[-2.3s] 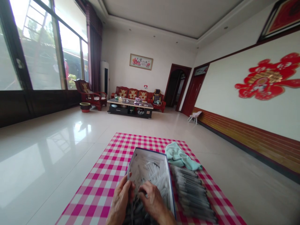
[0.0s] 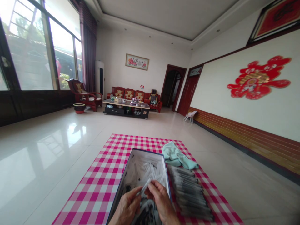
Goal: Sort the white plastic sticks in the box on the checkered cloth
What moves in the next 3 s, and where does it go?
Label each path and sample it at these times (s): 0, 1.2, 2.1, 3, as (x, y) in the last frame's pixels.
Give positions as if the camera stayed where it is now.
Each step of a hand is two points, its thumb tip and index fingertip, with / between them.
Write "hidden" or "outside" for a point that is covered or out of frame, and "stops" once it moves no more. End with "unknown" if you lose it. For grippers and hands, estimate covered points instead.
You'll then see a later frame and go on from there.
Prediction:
translucent white pen barrel: (144, 188) (145, 192) (153, 189) hidden
left hand: (143, 194)/(144, 190) (144, 200)/(147, 206) (143, 202)/(144, 183) (138, 196)/(140, 186)
right hand: (149, 183)/(146, 185) (150, 187)/(146, 192) (155, 185)/(152, 184) unknown

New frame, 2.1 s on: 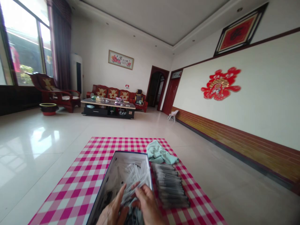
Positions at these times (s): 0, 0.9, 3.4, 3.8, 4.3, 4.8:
left hand: (125, 205)/(127, 185) (120, 200)/(122, 189) (116, 204)/(120, 188) (117, 204)/(121, 199) (115, 198)/(119, 193) (120, 194)/(123, 196)

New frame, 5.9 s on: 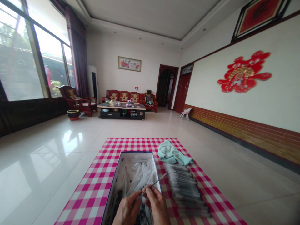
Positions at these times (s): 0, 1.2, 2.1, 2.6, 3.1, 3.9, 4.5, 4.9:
translucent white pen barrel: (140, 194) (137, 181) (134, 182) (134, 182) (134, 180) (139, 184) stops
thin black pen refill: (157, 181) (141, 180) hidden hidden hidden hidden hidden hidden
left hand: (141, 197)/(145, 191) (138, 181)/(142, 181) (135, 180)/(137, 179) (135, 181)/(137, 179) (134, 181)/(136, 176) (139, 186)/(144, 182) (139, 186)/(143, 188) (138, 186)/(141, 192)
right hand: (147, 187)/(145, 187) (143, 181)/(140, 175) (141, 214)/(135, 214) unknown

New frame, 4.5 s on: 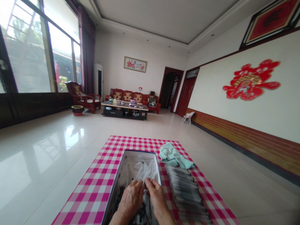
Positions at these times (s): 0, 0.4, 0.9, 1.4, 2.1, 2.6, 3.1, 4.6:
translucent white pen barrel: (142, 183) (141, 183) (141, 183) (141, 185) (142, 186) (142, 186) (138, 179) (148, 179)
left hand: (141, 185)/(145, 187) (140, 185)/(143, 191) (141, 185)/(143, 191) (142, 186)/(143, 192) (142, 186)/(143, 192) (143, 187)/(144, 194) (137, 178)/(136, 190) (142, 186)/(146, 182)

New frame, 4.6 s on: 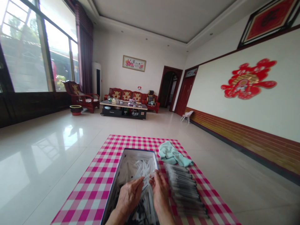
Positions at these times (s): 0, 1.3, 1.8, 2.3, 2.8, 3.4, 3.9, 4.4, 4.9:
translucent white pen barrel: (147, 177) (147, 180) (154, 169) (187, 191) (184, 189) hidden hidden hidden hidden
left hand: (142, 183)/(145, 180) (139, 186)/(144, 185) (143, 183)/(142, 173) (138, 180)/(140, 175) (136, 179)/(138, 176) (134, 179)/(138, 176) (136, 179)/(139, 175) (143, 185)/(150, 178) (136, 181)/(141, 171)

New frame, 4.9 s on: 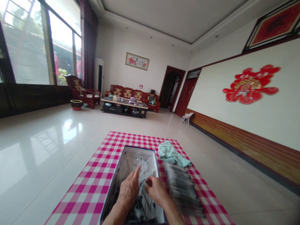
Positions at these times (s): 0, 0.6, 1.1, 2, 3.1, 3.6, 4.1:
translucent white pen barrel: hidden (136, 181) (140, 173) (140, 174) (136, 174) stops
thin black pen refill: hidden (145, 178) (154, 163) (142, 173) hidden hidden hidden
left hand: (135, 178)/(141, 168) (130, 172)/(131, 163) (138, 178)/(141, 172) (140, 177)/(142, 174) (135, 174)/(138, 169) (136, 175)/(138, 170) (137, 176)/(140, 174)
right hand: (146, 187)/(144, 184) (149, 184)/(146, 184) (155, 162)/(153, 163) (146, 175)/(143, 171) (153, 195)/(147, 197) unknown

